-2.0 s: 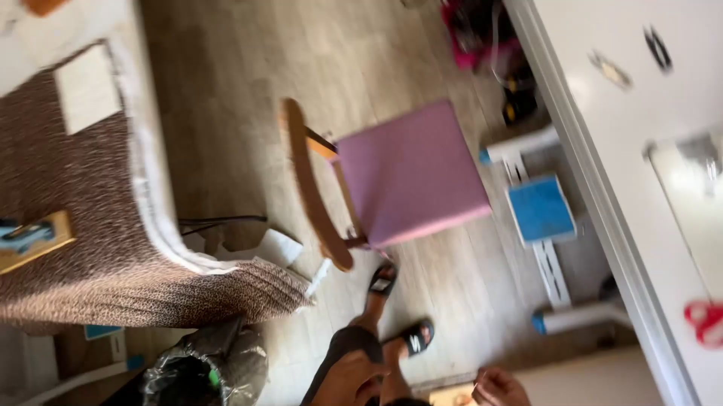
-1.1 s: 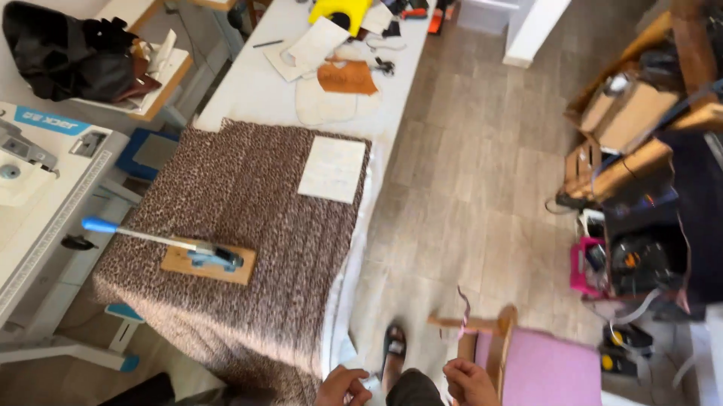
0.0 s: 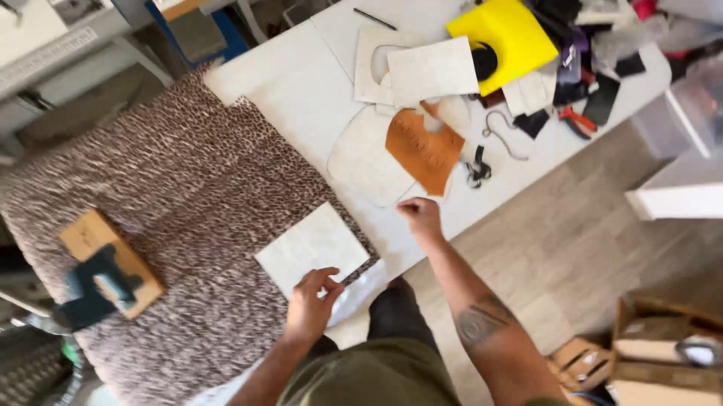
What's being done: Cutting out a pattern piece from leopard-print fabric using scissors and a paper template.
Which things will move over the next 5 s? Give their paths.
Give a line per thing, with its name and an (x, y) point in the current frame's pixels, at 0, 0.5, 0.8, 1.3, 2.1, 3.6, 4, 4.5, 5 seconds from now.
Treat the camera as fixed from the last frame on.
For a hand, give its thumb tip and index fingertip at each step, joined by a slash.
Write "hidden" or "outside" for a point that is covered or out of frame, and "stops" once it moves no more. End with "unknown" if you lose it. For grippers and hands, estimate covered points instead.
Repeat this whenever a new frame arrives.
leopard-print fabric with white padding: (175, 231) (175, 231) (175, 231) (175, 231) (175, 231) (256, 273) (254, 274) (254, 272) (249, 277)
left hand: (341, 288)/(337, 272) (380, 265)/(369, 262) (400, 223)/(387, 230) (407, 239)/(398, 249) (299, 325)/(280, 367) (280, 307)/(284, 335) (286, 306)/(284, 334) (294, 296)/(293, 320) (289, 302)/(275, 315)
right hand: (395, 207)/(397, 206) (411, 195)/(407, 193) (409, 222)/(409, 222) (403, 244)/(400, 243) (296, 274)/(303, 275) (276, 288)/(282, 285) (272, 282)/(278, 280) (271, 284)/(277, 282) (271, 288)/(277, 286)

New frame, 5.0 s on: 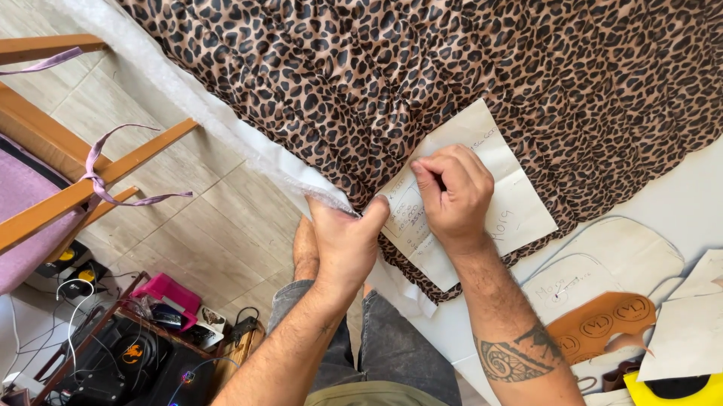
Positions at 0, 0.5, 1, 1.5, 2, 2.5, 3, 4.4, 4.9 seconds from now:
leopard-print fabric with white padding: (418, 73) (420, 74) (413, 75) (413, 78) (394, 100) (497, 109) (515, 141) (376, 106) (356, 149)
left hand: (388, 201)/(348, 158) (391, 204)/(367, 163) (392, 201)/(375, 167) (381, 197)/(373, 162) (371, 210)/(324, 191) (393, 282)/(370, 258) (420, 297)/(394, 272) (423, 296)/(414, 283) (442, 319)/(412, 295)
right hand: (415, 156)/(418, 166) (423, 148)/(422, 148) (432, 151)/(425, 155) (426, 159)/(423, 163) (431, 299)/(433, 286) (529, 375)/(526, 369) (503, 391)/(514, 399) (557, 351)/(548, 352) (551, 298)/(544, 296)

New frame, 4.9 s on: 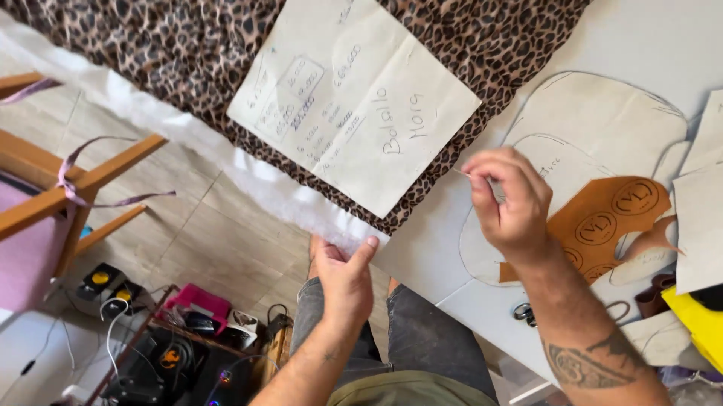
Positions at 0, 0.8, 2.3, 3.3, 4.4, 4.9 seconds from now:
leopard-print fabric with white padding: (209, 51) (237, 45) outside outside outside outside
left hand: (378, 239)/(347, 222) (423, 188)/(425, 187) (414, 195)/(418, 193) (415, 174)/(413, 188) (417, 168)/(404, 183) (415, 167)/(401, 180)
right hand: (470, 171)/(468, 175) (462, 183)/(465, 187) (456, 169)/(457, 175) (493, 251)/(488, 239) (469, 166)/(472, 168) (469, 159)/(470, 164)

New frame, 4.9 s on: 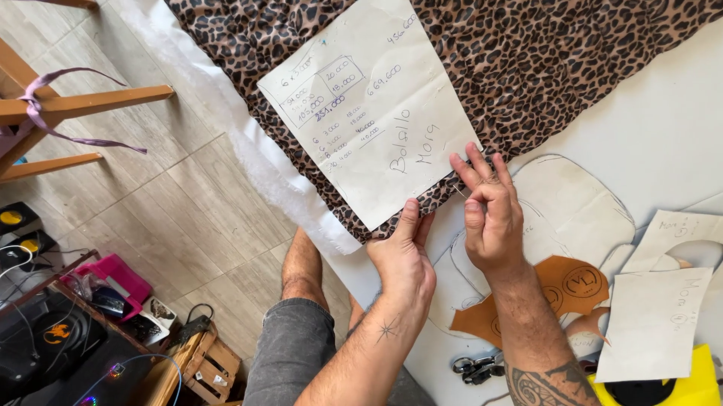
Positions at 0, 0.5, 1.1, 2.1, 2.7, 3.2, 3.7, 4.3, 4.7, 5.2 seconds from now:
metal scissors with black handles: (479, 368) (479, 368) (479, 368) (479, 368) (479, 368) (479, 368) (479, 368) (472, 364) (481, 373) (499, 402)
leopard-print fabric with white padding: (508, 56) (508, 60) (511, 64) (511, 70) (518, 73) (520, 60) stops
small sewing pin: hidden hidden hidden (438, 179) (436, 184) (420, 187) hidden hidden hidden hidden
left hand: (413, 193)/(394, 202) (419, 187)/(392, 196) (424, 183)/(397, 191) (416, 192)/(395, 187) (419, 187)/(403, 184) (402, 297)/(408, 287) (364, 235)/(353, 181) (375, 308)/(386, 267) (363, 293)/(368, 259) (345, 229)/(266, 201)
right hand: (466, 198)/(463, 204) (452, 171)/(460, 180) (431, 177)/(437, 188) (443, 170)/(445, 179) (442, 180)/(441, 185) (455, 233)/(465, 206) (402, 342)/(414, 352) (465, 374)/(487, 375) (469, 390)/(486, 376) (469, 401)/(471, 395)

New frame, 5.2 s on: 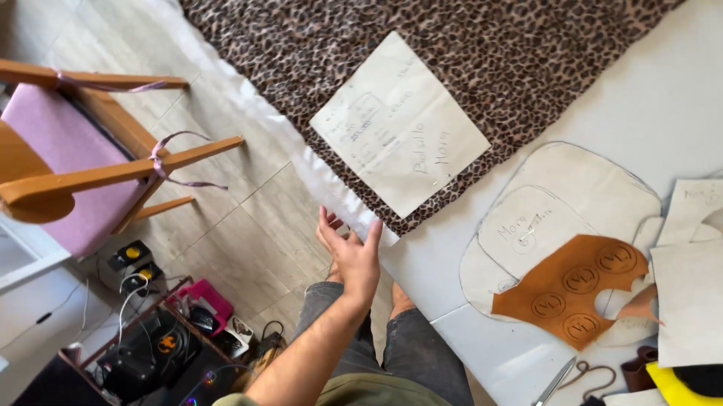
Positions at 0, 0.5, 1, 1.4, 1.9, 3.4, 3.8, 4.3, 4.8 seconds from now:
metal scissors with black handles: (552, 387) (543, 366) (483, 300) (476, 292) (445, 260) (433, 237) (423, 221) (411, 209) (392, 185)
leopard-print fabric with white padding: (345, 34) (345, 34) (480, 82) (481, 93) (477, 98) (467, 84) (465, 77) (444, 56) (407, 17)
left hand: (382, 223)/(320, 207) (360, 209)/(344, 232) (361, 223)/(359, 211) (379, 213)/(367, 203) (379, 218)/(371, 221) (377, 220)/(368, 221) (376, 222)/(366, 219) (367, 222)/(358, 212) (393, 231)/(386, 225)
right hand: (517, 381)/(521, 378) (536, 364)/(518, 373) (461, 326)/(466, 316) (450, 312)/(460, 285) (421, 276)/(423, 263) (407, 257)/(415, 249) (390, 245)/(397, 240) (372, 236)/(380, 231) (344, 206)/(360, 205)

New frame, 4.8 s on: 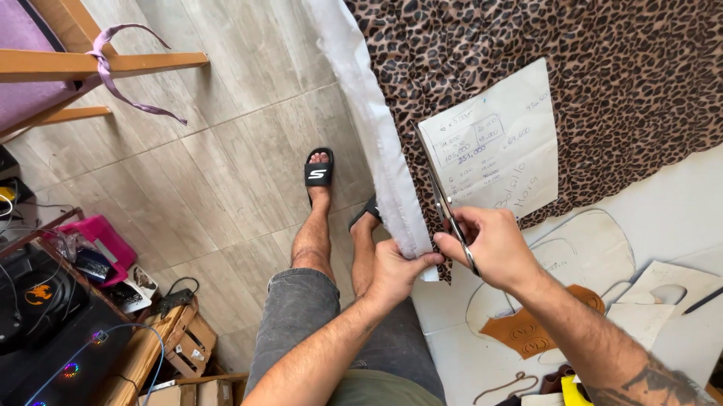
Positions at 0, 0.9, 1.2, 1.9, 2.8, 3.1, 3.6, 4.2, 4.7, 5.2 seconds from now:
metal scissors with black handles: (442, 203) (421, 347) (413, 342) (381, 305) (440, 264) (436, 263) (472, 256) (473, 256) (492, 242) (514, 239)
leopard-print fabric with white padding: (542, 45) (579, 15) (579, 15) (650, 45) (633, 70) (632, 69) (620, 58) (569, 29) (605, 46) (575, 30)
paper template marked Bolsillo Mora: (495, 144) (495, 144) (495, 144) (508, 162) (507, 158) (505, 157) (496, 157) (463, 149) (485, 157) (465, 154)
left hand: (446, 257)/(435, 246) (314, 191)/(386, 192) (440, 220)/(421, 199) (479, 235)/(464, 243) (489, 241)/(474, 235) (487, 242)/(477, 231) (473, 242)/(456, 238) (435, 237)/(420, 229) (471, 235)/(453, 224) (443, 233)/(429, 226)
right hand: (436, 235)/(444, 234) (409, 378)/(408, 375) (399, 366)/(398, 360) (365, 313)/(365, 304) (420, 273)/(423, 265) (415, 271)/(419, 276) (456, 254)/(454, 254) (456, 259)/(453, 256) (474, 245)/(467, 251) (496, 241)/(486, 248)

